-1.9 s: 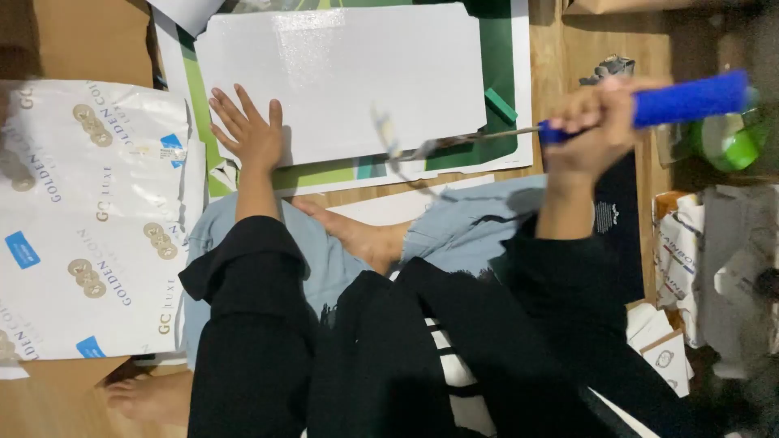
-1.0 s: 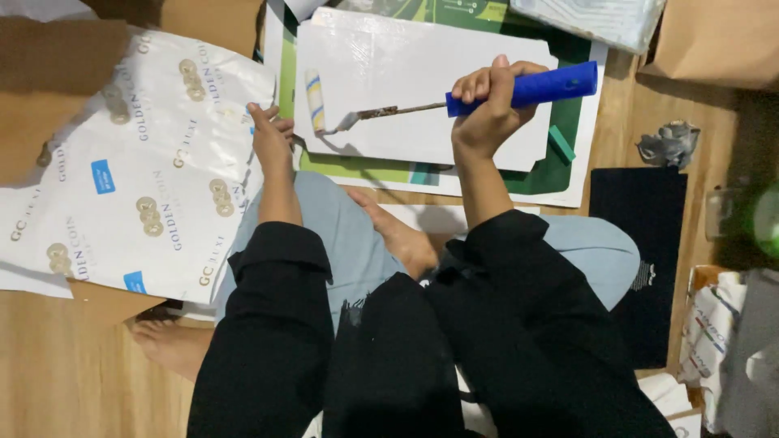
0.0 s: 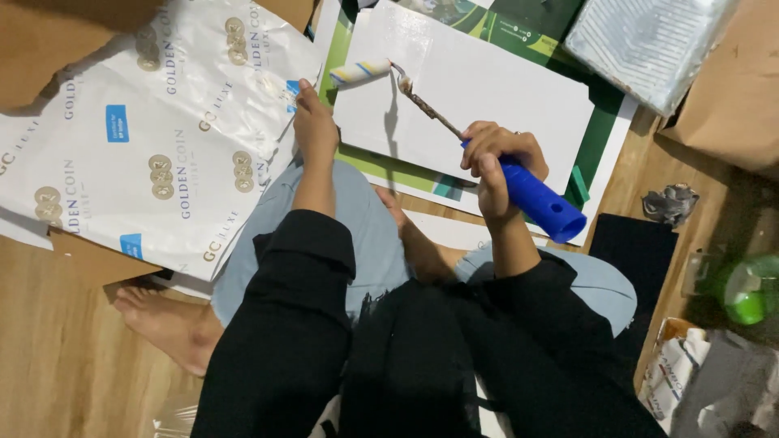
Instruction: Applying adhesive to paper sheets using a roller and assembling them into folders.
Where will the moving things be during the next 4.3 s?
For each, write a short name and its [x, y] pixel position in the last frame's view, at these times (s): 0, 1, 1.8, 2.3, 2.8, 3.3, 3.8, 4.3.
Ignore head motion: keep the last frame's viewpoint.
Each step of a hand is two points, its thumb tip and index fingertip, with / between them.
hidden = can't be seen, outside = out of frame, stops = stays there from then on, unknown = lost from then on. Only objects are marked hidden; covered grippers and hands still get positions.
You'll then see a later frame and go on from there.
paint roller with blue handle: [463, 141] [451, 111] [484, 146] [541, 185] [503, 155] [473, 139] [473, 141] [622, 216]
left hand: [300, 83]/[317, 93] [336, 89]/[327, 87] [311, 92]/[335, 104] [331, 85]/[343, 97] [330, 78]/[336, 104] [255, 97]/[287, 81] [277, 91]/[308, 93] [352, 93]/[339, 92]
right hand: [486, 154]/[488, 156] [460, 110]/[469, 123] [502, 164]/[507, 170] [568, 210]/[581, 214] [523, 189]/[527, 195] [481, 181]/[480, 189] [479, 177]/[479, 185] [652, 251]/[652, 254]

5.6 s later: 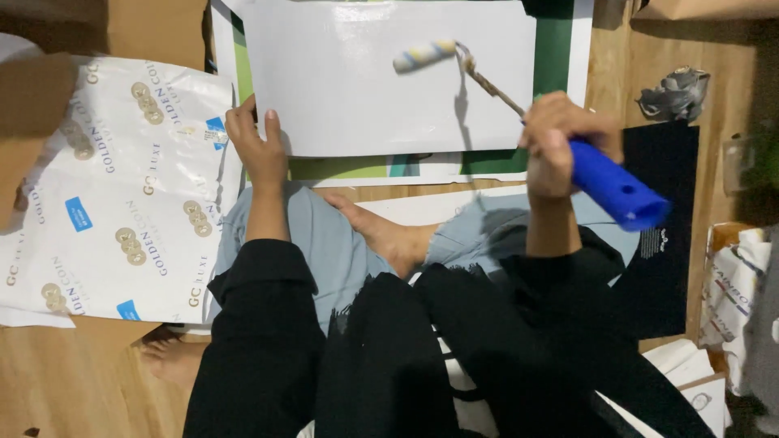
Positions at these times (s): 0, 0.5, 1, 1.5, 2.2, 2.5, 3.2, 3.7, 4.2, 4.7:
paint roller with blue handle: [526, 117] [524, 156] [653, 122] [616, 72] [605, 61] stops
white die-cut sheet with black reverse: [392, 78] [392, 80] [401, 86] [406, 86] [401, 88] [408, 83] [404, 79] [404, 64] [409, 77] [413, 81]
left hand: [267, 109]/[257, 97] [261, 109]/[254, 90] [281, 117]/[253, 81] [252, 92]/[275, 71] [263, 87]/[276, 67] [275, 68]/[282, 49] [323, 76]/[315, 75] [318, 86]/[316, 77] [315, 98]/[310, 82] [308, 99]/[308, 87]
right hand: [549, 135]/[545, 153] [543, 182]/[548, 189] [735, 155]/[721, 141] [666, 104]/[619, 97] [645, 88]/[606, 93] [644, 81]/[604, 89] [626, 84]/[593, 91] [457, 94]/[467, 101] [304, 122]/[322, 122] [308, 125]/[316, 121]

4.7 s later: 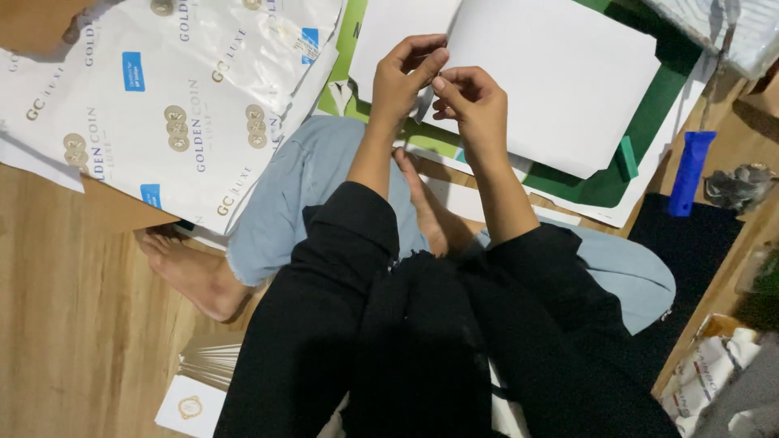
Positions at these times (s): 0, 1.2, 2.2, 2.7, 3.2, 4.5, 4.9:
white die-cut sheet with black reverse: [536, 78] [557, 68] [567, 92] outside hidden outside outside
stack of white die-cut sheets: [402, 24] [402, 24] [402, 24] [402, 24] [402, 24] [506, 78] [498, 73]
left hand: [445, 54]/[444, 42] [468, 61]/[460, 38] [420, 53]/[439, 28] outside unknown
right hand: [435, 81]/[441, 79] [591, 125]/[584, 119] [651, 158]/[647, 155] [657, 156]/[641, 153] [651, 142]/[633, 144] [639, 156]/[631, 154] [601, 151]/[605, 151]

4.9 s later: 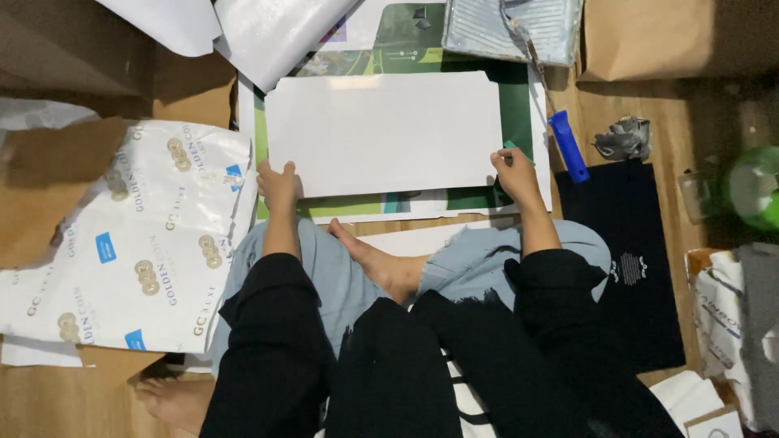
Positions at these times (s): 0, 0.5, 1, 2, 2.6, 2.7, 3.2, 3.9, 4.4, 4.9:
paint roller with blue handle: [556, 114] [556, 114] [556, 114] [556, 114] [575, 102] [586, 102] [535, 22] [534, 2] [514, 68] [566, 11]
left hand: [290, 165]/[265, 164] [283, 159]/[272, 165] [289, 159]/[278, 172] [367, 185]/[340, 143] [365, 180]/[335, 141] [362, 178]/[334, 140] [366, 180]/[337, 142] stops
right hand: [493, 154]/[502, 153] [499, 152]/[513, 154] [498, 149]/[516, 149] [615, 148]/[586, 155] [622, 137]/[610, 141] [617, 134]/[631, 133] [526, 50]/[530, 38] [542, 16]/[547, 7] [511, 90]/[518, 94] outside

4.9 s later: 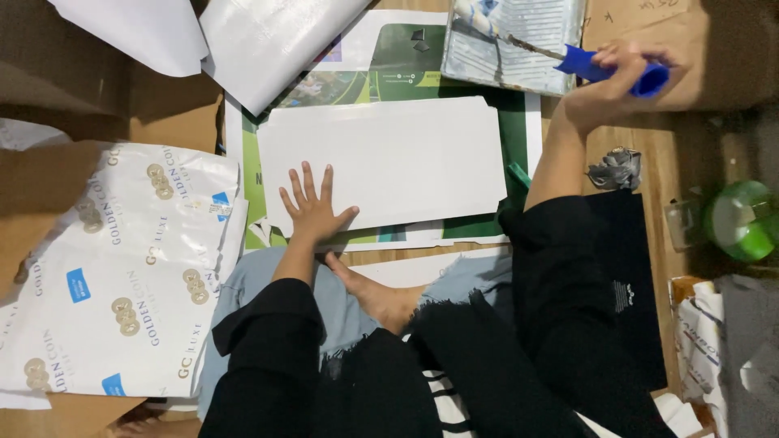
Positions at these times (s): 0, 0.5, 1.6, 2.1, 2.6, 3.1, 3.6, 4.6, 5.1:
paint roller with blue handle: [570, 60] [545, 14] [547, 75] [562, 55] [519, 67] [532, 67] [563, 91] [531, 116] [592, 127]
right hand: [629, 53]/[637, 57] [578, 18]/[589, 11] [579, 59]/[607, 54] [584, 51]/[622, 42] [523, 86]/[523, 90] [540, 81]/[544, 84] [596, 97]/[603, 108] [548, 130]/[544, 133] [586, 122]/[578, 109]

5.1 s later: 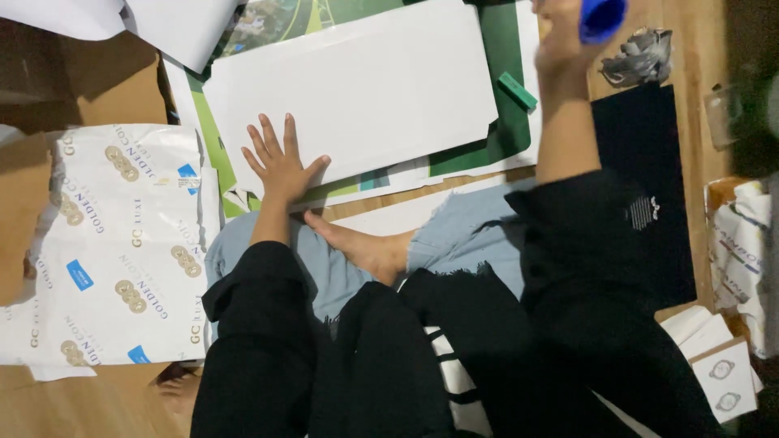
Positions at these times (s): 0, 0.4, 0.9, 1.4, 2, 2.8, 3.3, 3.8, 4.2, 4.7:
paint roller with blue handle: [593, 10] outside outside [598, 16] [415, 95] outside [411, 28] [405, 65] [399, 100] [531, 106]
left hand: [328, 155]/[286, 115] [330, 157]/[289, 116] [323, 153]/[288, 116] [319, 154]/[285, 117] [292, 139]/[264, 118] [282, 137]/[251, 124] [279, 130]/[251, 118] [278, 130]/[247, 115] [206, 151]/[201, 143] [223, 158]/[228, 163]
right hand: [577, 6]/outside outside outside outside [475, 21]/[481, 32] outside unknown

